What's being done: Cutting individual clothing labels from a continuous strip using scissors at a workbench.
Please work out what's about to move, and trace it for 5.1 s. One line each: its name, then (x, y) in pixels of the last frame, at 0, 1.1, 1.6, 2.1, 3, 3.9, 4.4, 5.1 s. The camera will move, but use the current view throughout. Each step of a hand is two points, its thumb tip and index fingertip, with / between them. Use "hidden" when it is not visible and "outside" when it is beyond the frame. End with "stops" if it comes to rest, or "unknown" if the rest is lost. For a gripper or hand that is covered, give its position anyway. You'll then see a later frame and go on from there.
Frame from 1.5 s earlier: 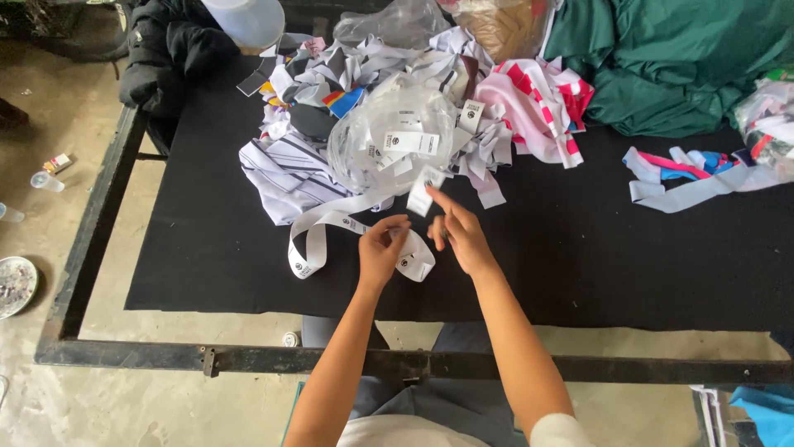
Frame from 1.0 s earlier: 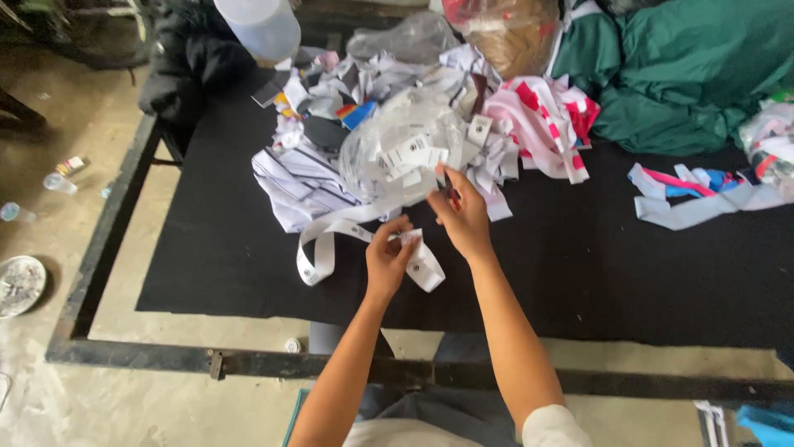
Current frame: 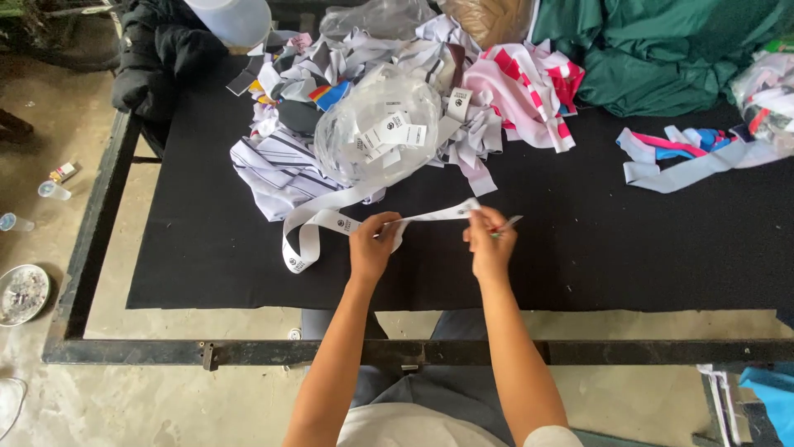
long white printed label strip: (313, 216) (338, 232) (326, 232) (332, 232) (366, 230) (362, 250) (376, 240) (419, 250)
small thread snip scissors: (505, 226) (439, 240) (509, 232) (564, 242) (591, 261) (588, 267) (548, 257) (484, 241)
left hand: (399, 224)/(398, 216) (432, 255)/(422, 208) (400, 229)/(393, 221) (411, 253)/(402, 222) (273, 230)/(276, 234) (281, 222)/(291, 202) (355, 227)/(371, 194) (427, 252)/(422, 239)
right hand: (473, 214)/(473, 209) (429, 233)/(425, 225) (474, 227)/(471, 224) (545, 223)/(545, 220) (579, 233)/(580, 232) (586, 242)/(582, 245) (462, 233)/(461, 210) (451, 231)/(452, 220)

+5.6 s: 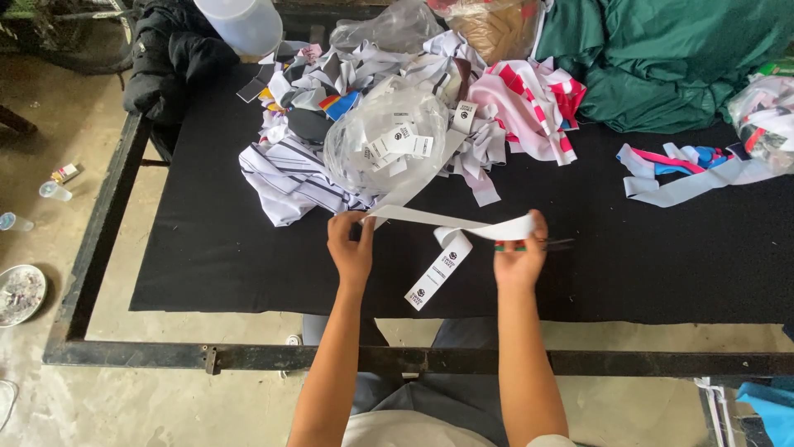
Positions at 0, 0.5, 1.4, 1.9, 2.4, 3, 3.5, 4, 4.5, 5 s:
long white printed label strip: (428, 219) (430, 223) (438, 238) (443, 227) (433, 243) (418, 241) (428, 230) (441, 239) (473, 237) (453, 226)
small thread snip scissors: (543, 245) (583, 259) (510, 239) (548, 250) (502, 231) (543, 237) (576, 242) (493, 260) (410, 277) (445, 261)
left hand: (370, 218)/(368, 218) (350, 216)/(344, 214) (415, 239)/(417, 237) (364, 218)/(370, 218) (412, 233)/(413, 234) (382, 229)/(392, 221) (320, 217)/(315, 208) (394, 226)/(370, 205) (391, 224)/(381, 223) (375, 218)/(371, 222)
right hand: (523, 228)/(534, 213) (575, 226)/(567, 233) (477, 232)/(477, 229) (545, 221)/(536, 231) (472, 227)/(464, 225) (429, 272)/(438, 274) (546, 220)/(551, 224) (493, 231)/(481, 230) (404, 267)/(392, 249) (439, 245)/(430, 239)

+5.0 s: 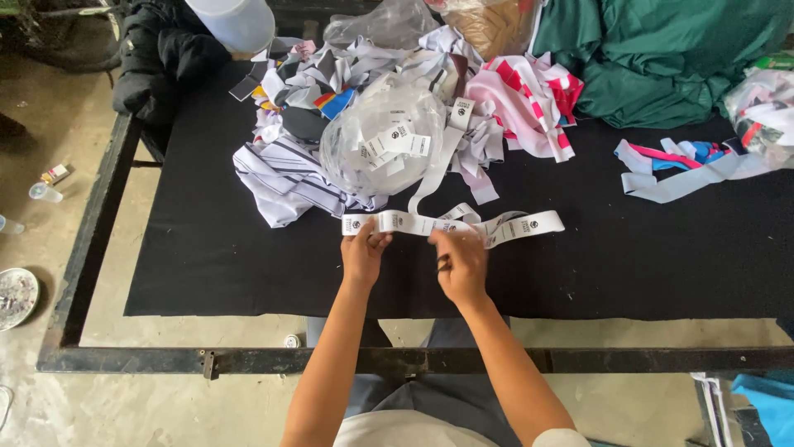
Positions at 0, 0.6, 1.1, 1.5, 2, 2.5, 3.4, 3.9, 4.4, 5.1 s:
long white printed label strip: (453, 226) (457, 228) (464, 224) (478, 235) (479, 235) (471, 212) (465, 226) (472, 236) stops
small thread snip scissors: (444, 262) (414, 274) (417, 266) (444, 250) (456, 248) (534, 237) (425, 263) (442, 241) (448, 242) (439, 245)
left hand: (373, 218)/(370, 222) (374, 213)/(388, 222) (404, 226)/(404, 248) (406, 227)/(410, 235) (417, 240)/(417, 238) (393, 227)/(396, 220) (400, 230)/(391, 210) (405, 234)/(398, 215) (410, 237)/(406, 217) (424, 257)/(426, 234)
right hand: (438, 245)/(429, 239) (405, 264)/(392, 240) (409, 260)/(411, 223) (437, 241)/(435, 212) (447, 237)/(443, 213) (520, 223)/(532, 201) (410, 258)/(420, 271) (439, 251)/(436, 235) (439, 241)/(443, 239) (435, 248)/(441, 252)

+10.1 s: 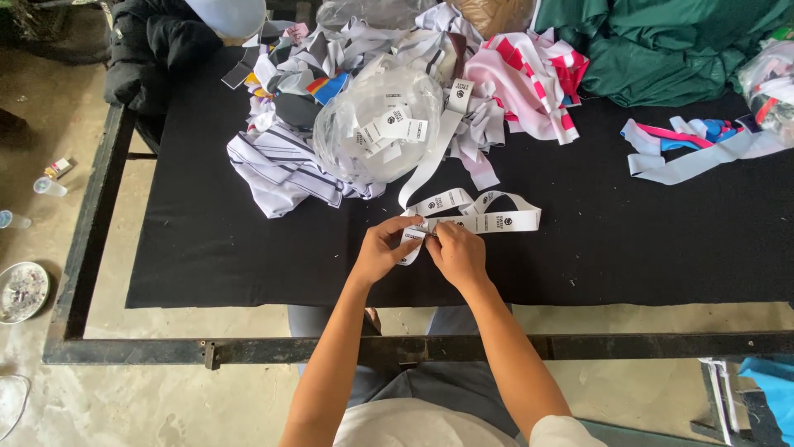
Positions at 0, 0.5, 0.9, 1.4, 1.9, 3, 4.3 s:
long white printed label strip: (471, 222) (472, 222) (471, 222) (471, 223) (474, 221) (494, 220) (467, 213)
small thread snip scissors: (431, 232) (431, 232) (428, 231) (428, 231) (445, 226) (459, 203) (426, 233)
cut white clothing label: hidden hidden hidden hidden (415, 230) (427, 220) (397, 135)
left hand: (419, 244)/(421, 221) (418, 245)/(420, 221) (419, 246)/(422, 223) (420, 246)/(421, 221) (423, 241)/(413, 214) (426, 243)/(424, 234) (400, 227)/(400, 204)
right hand: (432, 237)/(439, 242) (432, 237)/(439, 243) (432, 238)/(439, 243) (432, 237)/(439, 242) (427, 232)/(426, 231) (438, 203)/(440, 203) (405, 244)/(406, 207)

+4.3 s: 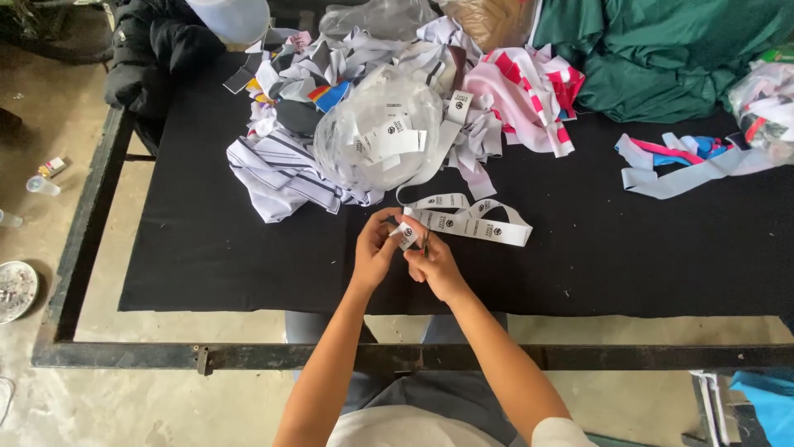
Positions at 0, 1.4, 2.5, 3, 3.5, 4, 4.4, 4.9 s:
small folded white label: hidden (407, 229) (415, 244) stops
left hand: (399, 235)/(399, 212) (404, 229)/(402, 226) (412, 236)/(414, 238) (412, 237)/(414, 238) (413, 238)/(413, 243) stops
right hand: (403, 252)/(404, 215) (420, 248)/(419, 225) (426, 244)/(422, 232) stops

